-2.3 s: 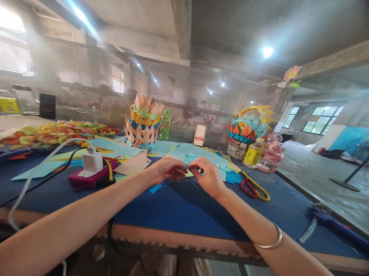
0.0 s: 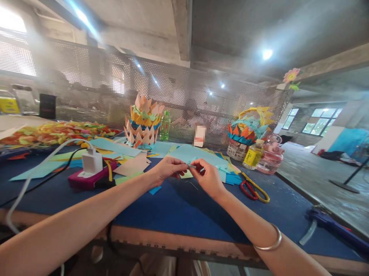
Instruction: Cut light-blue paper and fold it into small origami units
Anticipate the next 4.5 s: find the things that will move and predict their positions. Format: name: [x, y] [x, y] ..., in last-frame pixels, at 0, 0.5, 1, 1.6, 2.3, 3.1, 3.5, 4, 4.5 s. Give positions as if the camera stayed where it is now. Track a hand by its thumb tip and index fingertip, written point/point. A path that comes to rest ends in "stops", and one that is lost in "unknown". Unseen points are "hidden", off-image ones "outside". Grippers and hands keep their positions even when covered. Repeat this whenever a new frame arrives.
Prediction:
light-blue origami paper piece: [189, 166] [189, 165] [188, 164] [187, 165] [189, 163] [196, 162] [196, 163] [192, 162] [189, 163]
left hand: [190, 167]/[189, 170] [190, 166]/[188, 169] [188, 164]/[187, 167] [185, 163]/[185, 166] [188, 161]/[185, 166] [190, 163]/[187, 168] [190, 162]/[187, 169] [187, 159]/[185, 166] [185, 158]/[182, 163]
right hand: [191, 168]/[190, 168] [193, 166]/[192, 166] [194, 166]/[189, 165] [193, 167]/[187, 166] [193, 168]/[185, 165] [191, 165]/[195, 158] [190, 167]/[195, 157] [197, 160]/[196, 157] [201, 166]/[200, 155]

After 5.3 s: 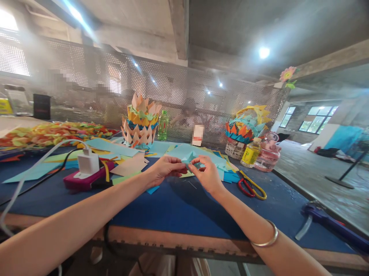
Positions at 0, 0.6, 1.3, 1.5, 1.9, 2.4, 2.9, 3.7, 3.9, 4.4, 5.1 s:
left hand: [188, 165]/[185, 167] [187, 164]/[186, 166] [185, 163]/[187, 165] [184, 162]/[187, 165] [187, 162]/[186, 165] [189, 161]/[185, 167] [189, 163]/[186, 168] [186, 159]/[182, 164] [186, 159]/[182, 164] [186, 161]/[184, 161] [184, 157]/[181, 162]
right hand: [190, 165]/[190, 165] [190, 165]/[190, 163] [193, 165]/[185, 163] [192, 165]/[185, 163] [192, 165]/[186, 164] [188, 164]/[195, 156] [187, 167]/[194, 156] [197, 156]/[195, 158] [199, 157]/[196, 157] [195, 160]/[193, 160] [195, 159]/[192, 165]

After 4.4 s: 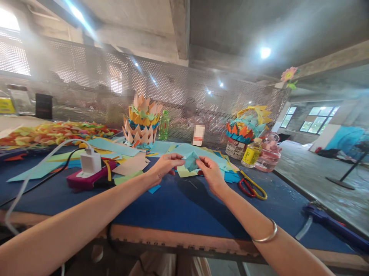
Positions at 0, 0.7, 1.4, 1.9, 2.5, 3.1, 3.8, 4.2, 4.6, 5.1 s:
left hand: [187, 161]/[185, 160] [185, 156]/[182, 162] [185, 156]/[183, 160] [186, 157]/[185, 158] [186, 159]/[186, 157] [186, 159]/[187, 154] [185, 160]/[186, 164] [185, 161]/[184, 166] [190, 165]/[187, 170] [186, 165]/[182, 171]
right hand: [196, 160]/[194, 160] [196, 159]/[193, 164] [196, 159]/[193, 160] [196, 158]/[194, 161] [194, 160]/[192, 157] [195, 160]/[193, 161] [197, 159]/[195, 160] [196, 159]/[195, 162] [193, 163]/[192, 164] [188, 168]/[190, 165]

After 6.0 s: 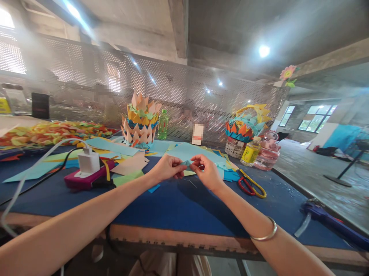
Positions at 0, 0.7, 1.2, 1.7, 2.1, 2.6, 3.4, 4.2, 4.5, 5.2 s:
left hand: [189, 167]/[184, 172] [189, 168]/[189, 163] [189, 169]/[189, 164] [187, 166]/[188, 166] stops
right hand: [191, 165]/[191, 161] [191, 165]/[190, 162] [191, 165]/[189, 163] [192, 165]/[188, 164] [192, 165]/[185, 163] [194, 167]/[184, 164] [192, 163]/[190, 166] [191, 163]/[193, 171] stops

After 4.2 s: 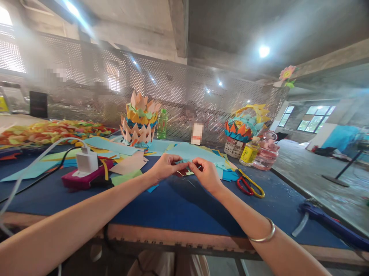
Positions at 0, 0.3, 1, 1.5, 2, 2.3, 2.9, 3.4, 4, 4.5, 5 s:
light-blue origami paper piece: [186, 163] [186, 162] [187, 163] [185, 164] [187, 165] [187, 165] [185, 163] [183, 163] [184, 161] [218, 147] [220, 158]
left hand: [190, 165]/[188, 168] [189, 162]/[187, 167] [188, 162]/[186, 167] [187, 165]/[184, 166] [191, 168]/[186, 170] [190, 168]/[185, 169] [189, 168]/[186, 167] [188, 169]/[184, 160] [188, 165]/[184, 158] [185, 163]/[184, 160] [184, 166]/[186, 163]
right hand: [189, 163]/[192, 171] [188, 163]/[191, 170] [187, 166]/[192, 171] [186, 167]/[188, 170] [187, 168]/[188, 172] [187, 168]/[189, 171] [187, 167]/[188, 169] [186, 168]/[187, 167] [191, 165]/[190, 167] [224, 151]/[222, 154] [227, 159]/[226, 162]

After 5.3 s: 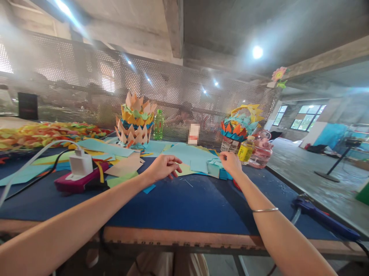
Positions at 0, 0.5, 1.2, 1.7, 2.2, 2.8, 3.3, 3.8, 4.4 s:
light-blue paper square: [199, 166] [198, 166] [198, 164] [180, 166] stops
left hand: [181, 167]/[182, 164] [180, 167]/[183, 165] [183, 166]/[183, 166] [178, 158]/[182, 157] [180, 160]/[184, 158] [183, 159]/[187, 163] [185, 167]/[189, 164] stops
right hand: [221, 157]/[219, 155] [196, 172]/[197, 162] [203, 161]/[198, 159] [189, 168]/[181, 160] [189, 166]/[186, 164] [188, 163]/[193, 166] [189, 162]/[194, 166] [188, 162]/[192, 156] [189, 162]/[191, 166]

